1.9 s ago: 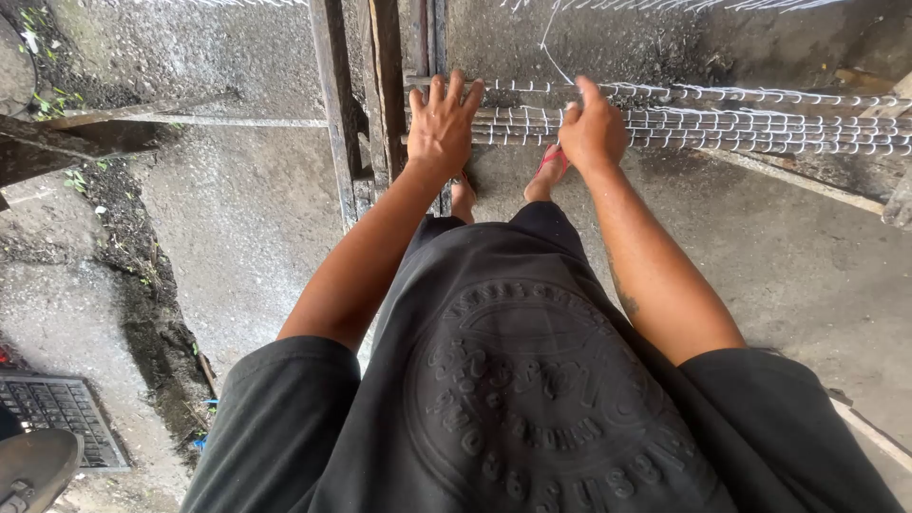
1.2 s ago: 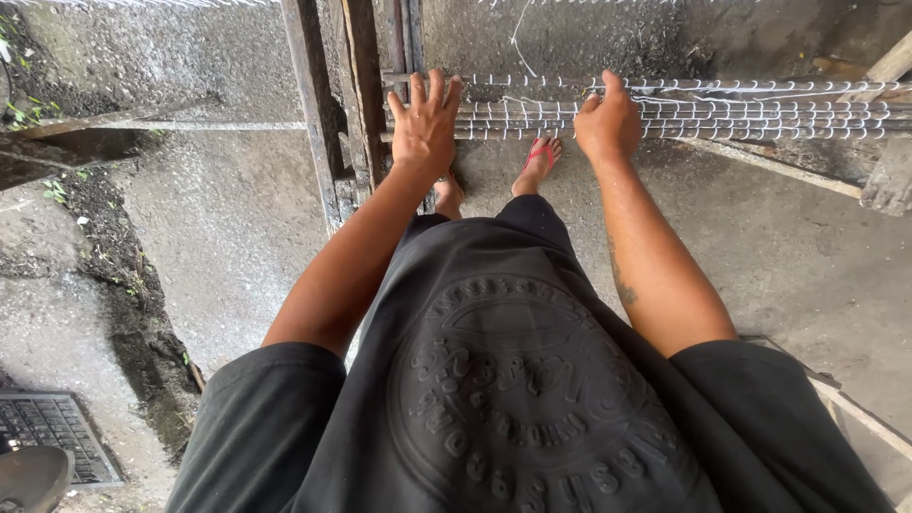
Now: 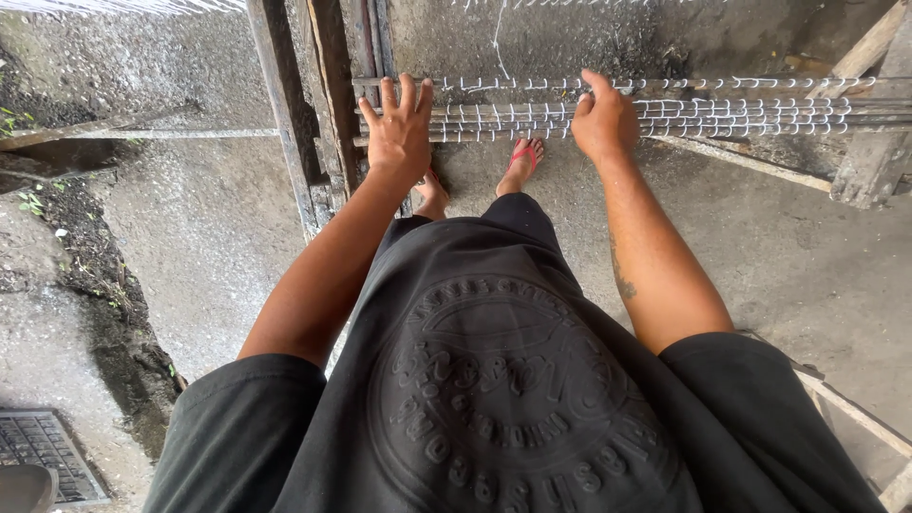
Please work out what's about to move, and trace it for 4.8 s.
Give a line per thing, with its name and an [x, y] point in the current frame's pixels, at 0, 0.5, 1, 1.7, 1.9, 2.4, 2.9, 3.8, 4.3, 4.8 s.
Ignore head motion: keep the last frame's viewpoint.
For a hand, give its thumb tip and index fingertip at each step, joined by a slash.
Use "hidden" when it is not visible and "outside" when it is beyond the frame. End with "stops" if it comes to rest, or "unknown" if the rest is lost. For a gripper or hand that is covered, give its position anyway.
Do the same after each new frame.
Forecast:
left hand: [414, 142]/[428, 81] [415, 139]/[427, 81] [416, 141]/[428, 79] [418, 143]/[427, 82] [417, 145]/[426, 83] [439, 156]/[430, 81] [412, 138]/[432, 83] [410, 141]/[431, 85] stops
right hand: [587, 97]/[586, 72] [610, 96]/[623, 66] [619, 103]/[616, 73] [659, 107]/[661, 72] [662, 100]/[661, 66] [651, 101]/[645, 67] [666, 103]/[655, 75] [698, 100]/[696, 70] [701, 106]/[698, 74] [743, 103]/[751, 79]

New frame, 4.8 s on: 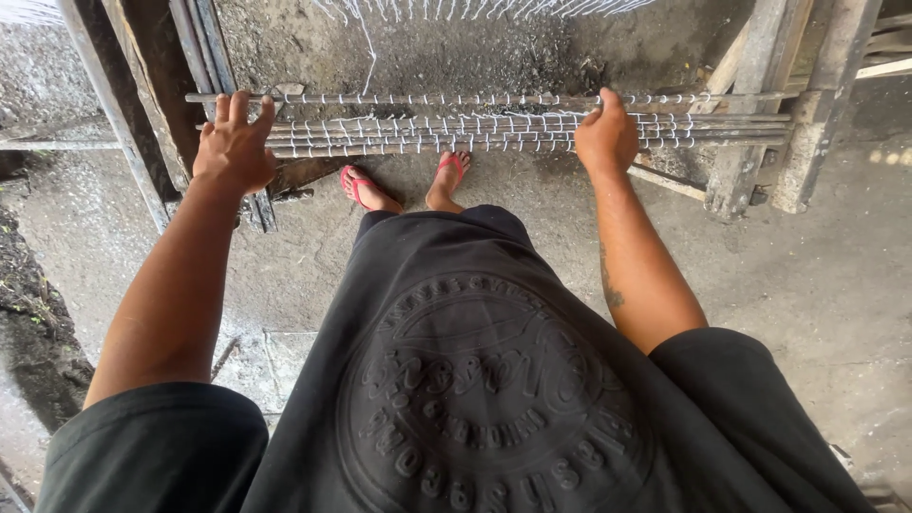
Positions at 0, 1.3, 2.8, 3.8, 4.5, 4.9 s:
thin rod with white wick strings: [496, 100] [489, 100] [487, 99] [482, 101] stops
right hand: [599, 114]/[607, 90] [616, 118]/[609, 91] [643, 120]/[640, 90] [661, 115]/[664, 88] [659, 124]/[653, 91] [678, 124]/[671, 92]

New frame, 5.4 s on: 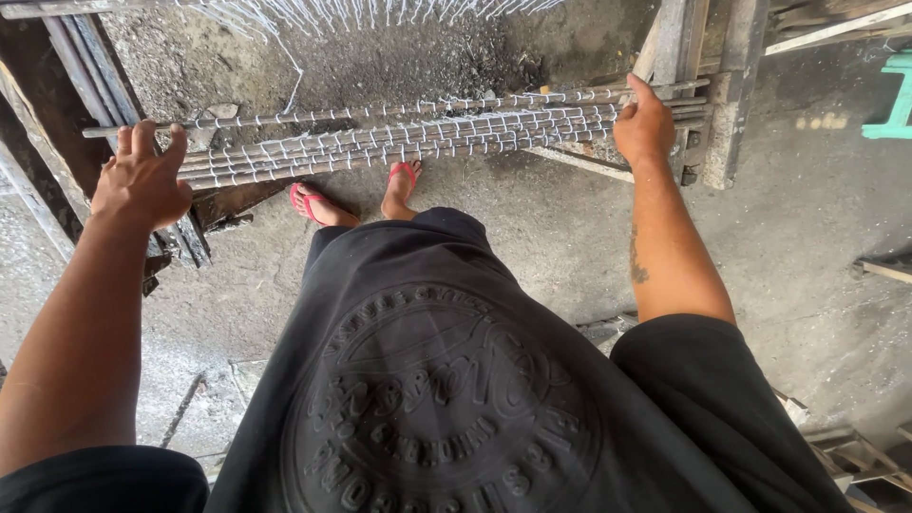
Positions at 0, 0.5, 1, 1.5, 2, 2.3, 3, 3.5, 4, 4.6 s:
thin rod with white wick strings: [409, 108] [410, 106] [416, 121] [462, 118] hidden hidden hidden hidden hidden hidden
thin rod with white wick strings: hidden hidden hidden outside [407, 50] [423, 72] [371, 18] [322, 1] [326, 1] outside
left hand: [174, 188]/[183, 125] [178, 185]/[183, 124] [170, 185]/[164, 137] [97, 68]/outside [113, 95]/[131, 78] [135, 107]/[146, 90] [111, 56]/[122, 29] [123, 46]/[118, 11] stops
right hand: [634, 109]/[631, 75] [621, 115]/[611, 83] [617, 122]/[610, 91] [539, 241]/[536, 225] [467, 242]/[464, 226] [430, 206]/[424, 187] [227, 58]/[253, 43] [181, 44]/[184, 70] [195, 39]/[199, 71] [257, 38]/[231, 22]

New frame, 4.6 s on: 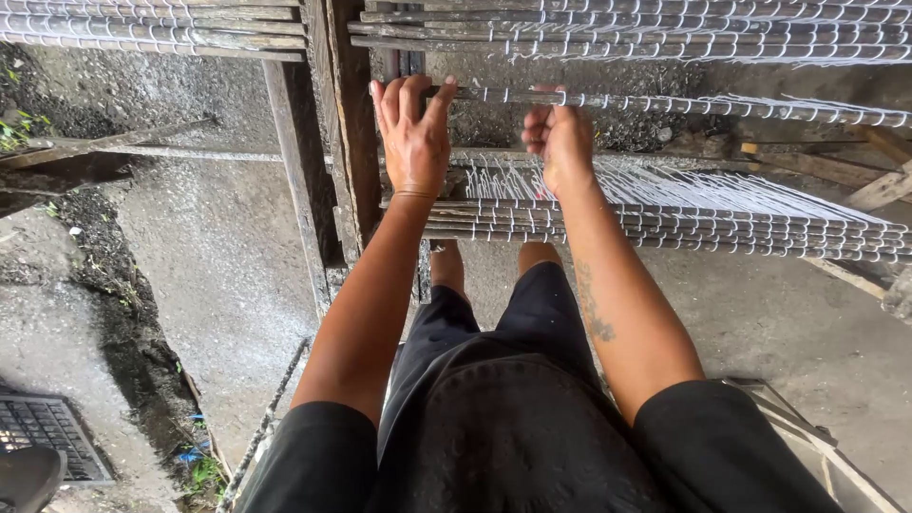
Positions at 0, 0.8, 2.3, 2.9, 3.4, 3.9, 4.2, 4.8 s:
right hand: [555, 108]/[536, 89] [534, 108]/[526, 137] [571, 112]/[566, 137] [638, 125]/[646, 113] [598, 123]/[593, 138] [606, 109]/[593, 127] [656, 132]/[659, 117] [637, 122]/[630, 137]

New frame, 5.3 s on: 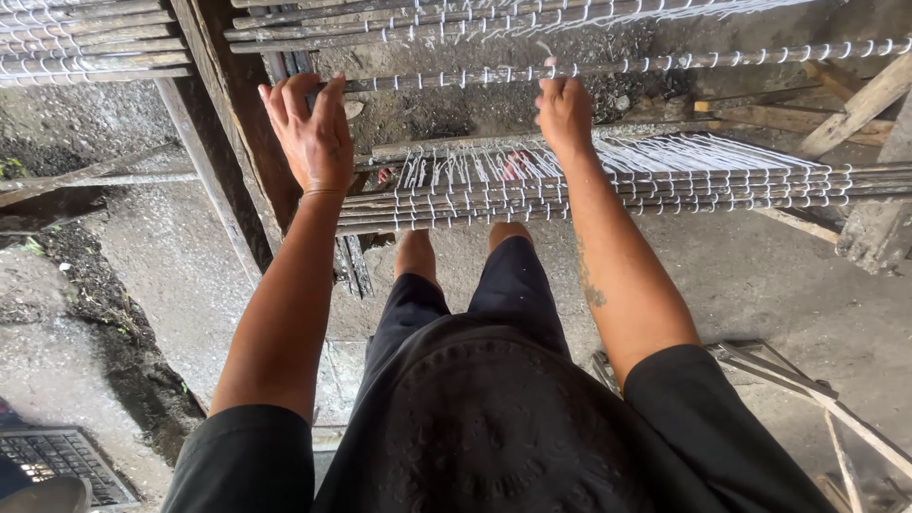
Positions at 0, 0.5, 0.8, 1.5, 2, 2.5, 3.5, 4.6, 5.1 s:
thin rod with white wick strings: [591, 68] [625, 67] [626, 65] [646, 65] [642, 66] [636, 68] [647, 66] stops
left hand: [335, 89]/[343, 79] [336, 123]/[344, 86] [344, 145]/[334, 77] [342, 170]/[339, 78] [335, 172]/[341, 79] [341, 173]/[339, 82] stops
right hand: [555, 81]/[540, 85] [614, 64]/[604, 49] [587, 83]/[576, 103] [609, 88]/[628, 80] [630, 86]/[620, 104] [620, 70]/[607, 91] [663, 78]/[651, 95] [715, 77]/[698, 91] [703, 75]/[680, 102]

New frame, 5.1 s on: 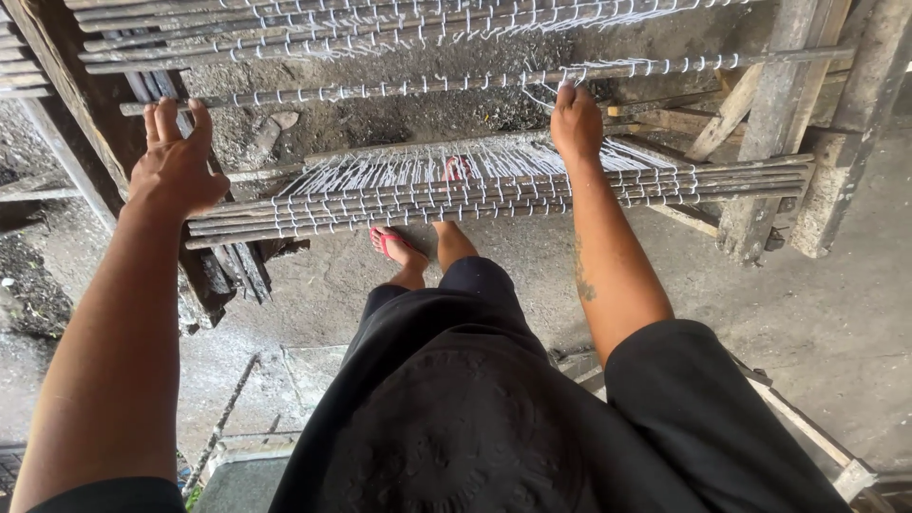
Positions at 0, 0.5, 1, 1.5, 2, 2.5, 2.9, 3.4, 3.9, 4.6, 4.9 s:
thin rod with white wick strings: [499, 81] [500, 80] [492, 82] [494, 87] [495, 86] [490, 87] [490, 87] [485, 86] [485, 86] [477, 85] [473, 87]
right hand: [570, 82]/[557, 108] [576, 90]/[593, 76] [597, 89]/[588, 109] [605, 87]/[598, 117] [601, 90]/[590, 100] [644, 89]/[623, 97] [638, 85]/[623, 99] [690, 84]/[704, 57] [671, 82]/[654, 93] [737, 96]/[771, 43] [733, 103]/[753, 39]

